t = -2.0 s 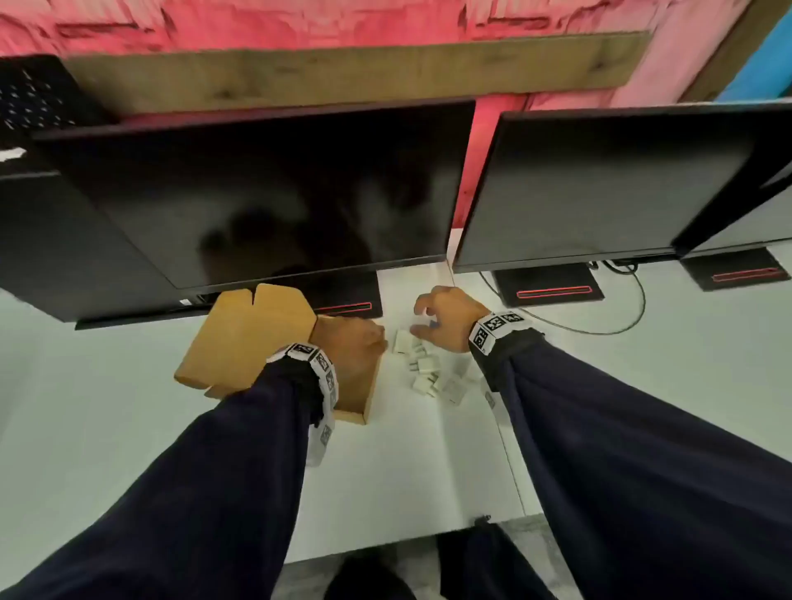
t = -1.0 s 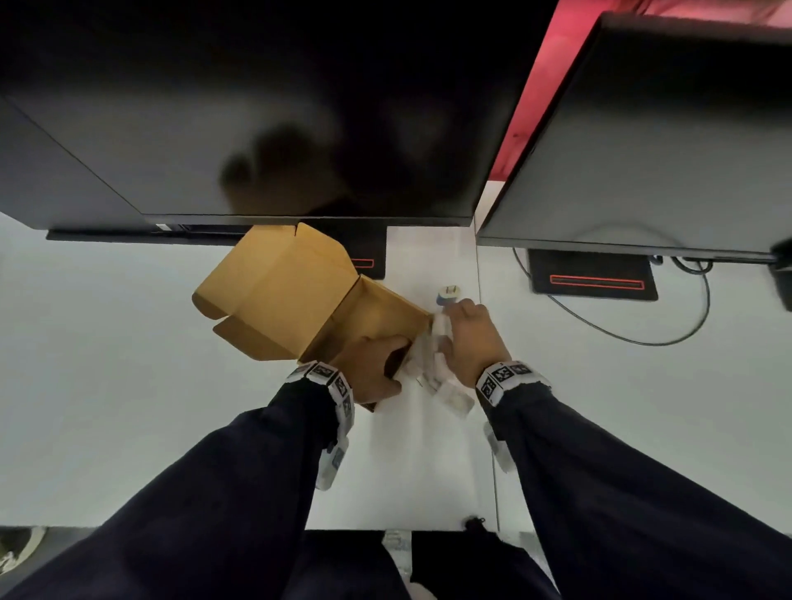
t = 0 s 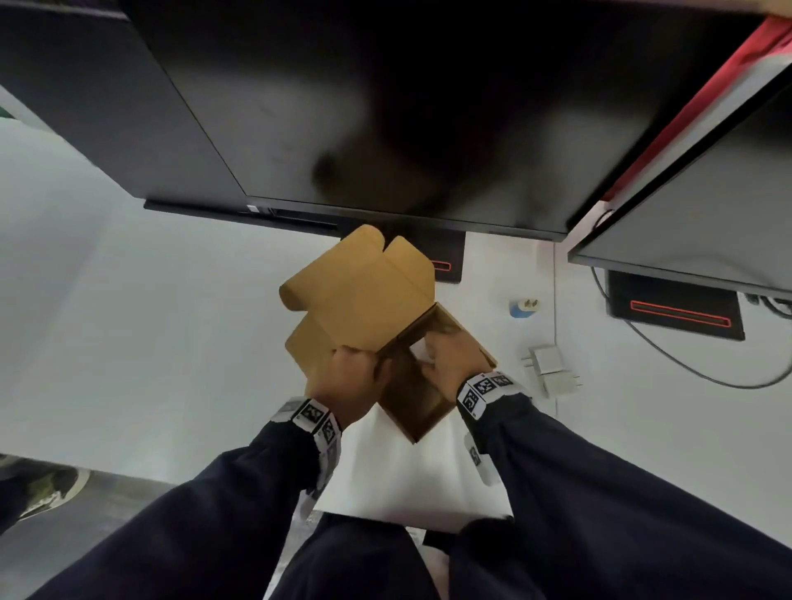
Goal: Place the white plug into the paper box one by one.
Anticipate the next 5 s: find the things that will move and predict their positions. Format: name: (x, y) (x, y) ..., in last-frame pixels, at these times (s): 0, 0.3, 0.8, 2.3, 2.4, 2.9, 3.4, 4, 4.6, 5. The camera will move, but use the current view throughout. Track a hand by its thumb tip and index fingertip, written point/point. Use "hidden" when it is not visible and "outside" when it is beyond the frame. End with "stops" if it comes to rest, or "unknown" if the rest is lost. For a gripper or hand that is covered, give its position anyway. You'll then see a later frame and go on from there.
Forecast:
brown cardboard box: (394, 336) (416, 331) (440, 322) (448, 322) (449, 321) (449, 323) (450, 322) (449, 324) (448, 315) (449, 317)
white plug: (422, 350) (417, 357) (403, 342) (410, 334) stops
white plug: hidden hidden hidden (432, 362) (422, 370) (409, 371) stops
white plug: (547, 359) (547, 359) (547, 359) (547, 359) (547, 359) (547, 359) (547, 359) (537, 337) (441, 335) (432, 333)
left hand: (388, 358)/(367, 379) (378, 354)/(367, 353) (401, 337)/(404, 329) (405, 335)/(406, 331) (405, 335)/(407, 331) (406, 335)/(408, 332) (413, 336)/(410, 331) stops
right hand: (418, 362)/(432, 356) (411, 376)/(426, 367) (421, 361)/(409, 338) (436, 374)/(428, 367) (433, 380)/(422, 377) (417, 390)/(424, 395) (446, 363)/(436, 360) (525, 352)/(538, 319) (444, 357)/(425, 348) (454, 355)/(442, 343)

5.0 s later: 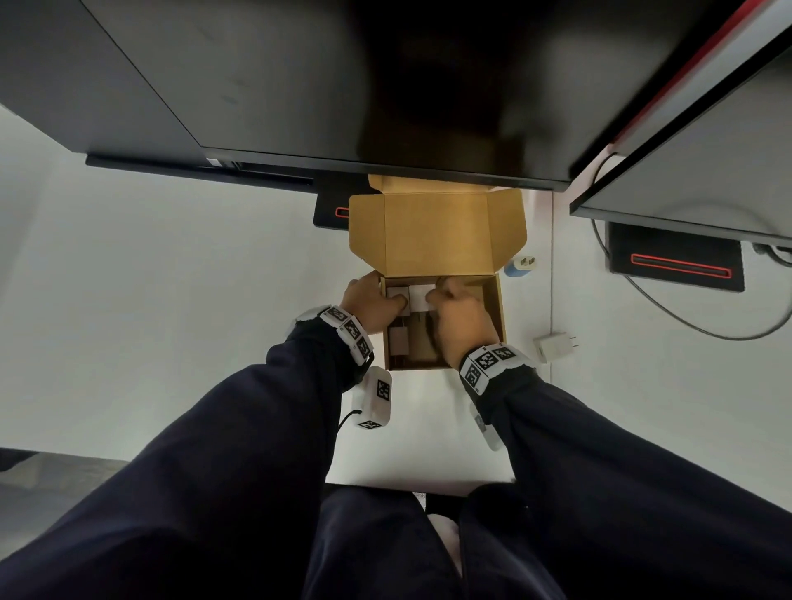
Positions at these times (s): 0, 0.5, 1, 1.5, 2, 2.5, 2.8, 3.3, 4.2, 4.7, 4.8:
white plug: (554, 346) (551, 343) (459, 315) (419, 333) (427, 338) stops
long white plug: (534, 398) (534, 398) (534, 398) (534, 398) (534, 398) (558, 304) (468, 315) (451, 298) (459, 303) stops
blue and white plug: (520, 265) (520, 265) (520, 265) (520, 265) (520, 265) (520, 265) (520, 265) (520, 265) (537, 267) (452, 350) (450, 351)
left hand: (403, 300)/(401, 294) (421, 298)/(401, 279) (420, 297)/(398, 277) stops
right hand: (446, 320)/(432, 307) (553, 359)/(528, 330) (440, 325)/(453, 307) (415, 338)/(426, 338) (518, 377)/(532, 357) (546, 321)/(554, 291) (484, 326)/(461, 310) (456, 343)/(444, 303) (532, 277)/(540, 264) (463, 358)/(452, 351) (460, 358)/(451, 353)

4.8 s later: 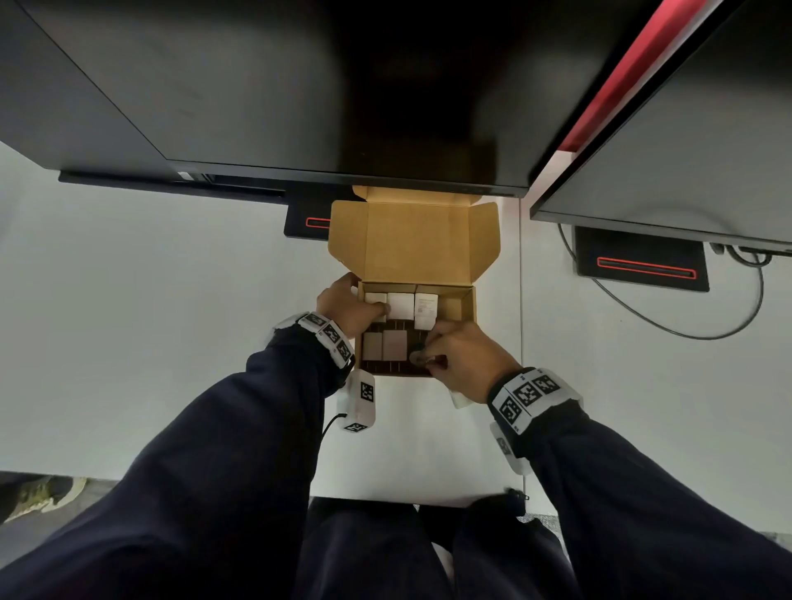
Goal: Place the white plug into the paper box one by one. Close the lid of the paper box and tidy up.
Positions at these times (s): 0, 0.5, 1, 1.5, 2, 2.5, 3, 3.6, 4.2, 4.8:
blue and white plug: (420, 356) (415, 348) (415, 344) (425, 331) (436, 318) (446, 305) stops
small white plug: (459, 400) (459, 400) (459, 400) (459, 400) (459, 400) (459, 400) (445, 374) (427, 342) (414, 348) (417, 350)
left hand: (389, 305)/(368, 281) (387, 304)/(368, 279) (388, 303)/(367, 280) (389, 302)/(369, 281) (388, 302)/(367, 281) (389, 303)/(368, 281) (390, 303)/(368, 281) (390, 305)/(369, 282) (390, 307)/(371, 284) (373, 252)/(365, 249)
right hand: (428, 362)/(420, 358) (416, 360)/(425, 372) (424, 354)/(424, 348) (427, 342)/(439, 338) (442, 319)/(442, 314) (455, 326)/(442, 316) (462, 420)/(451, 399) (424, 347)/(421, 340) (410, 340)/(422, 352) (493, 254)/(509, 252)

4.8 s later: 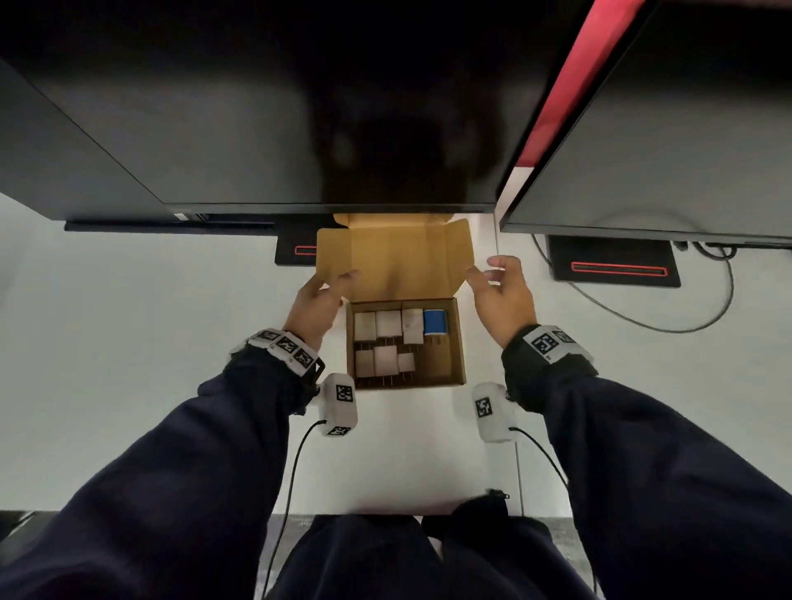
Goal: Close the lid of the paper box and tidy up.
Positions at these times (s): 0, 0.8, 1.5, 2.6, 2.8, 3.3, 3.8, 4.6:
brown cardboard box: (400, 304) (398, 350) (415, 345) (420, 347) (420, 346) (421, 338) (424, 320) (435, 293)
left hand: (357, 272)/(350, 271) (335, 304)/(349, 309) (365, 305)/(370, 305) (382, 371)/(372, 388) (382, 370)/(376, 384) (379, 358)/(374, 372) (388, 359)/(387, 307) (403, 352)/(398, 310)
right hand: (468, 266)/(484, 263) (466, 299)/(453, 300) (473, 300)/(464, 322) (469, 363)/(468, 375) (469, 364)/(465, 379) (468, 359)/(468, 374) (463, 367)/(468, 315) (467, 345)/(471, 304)

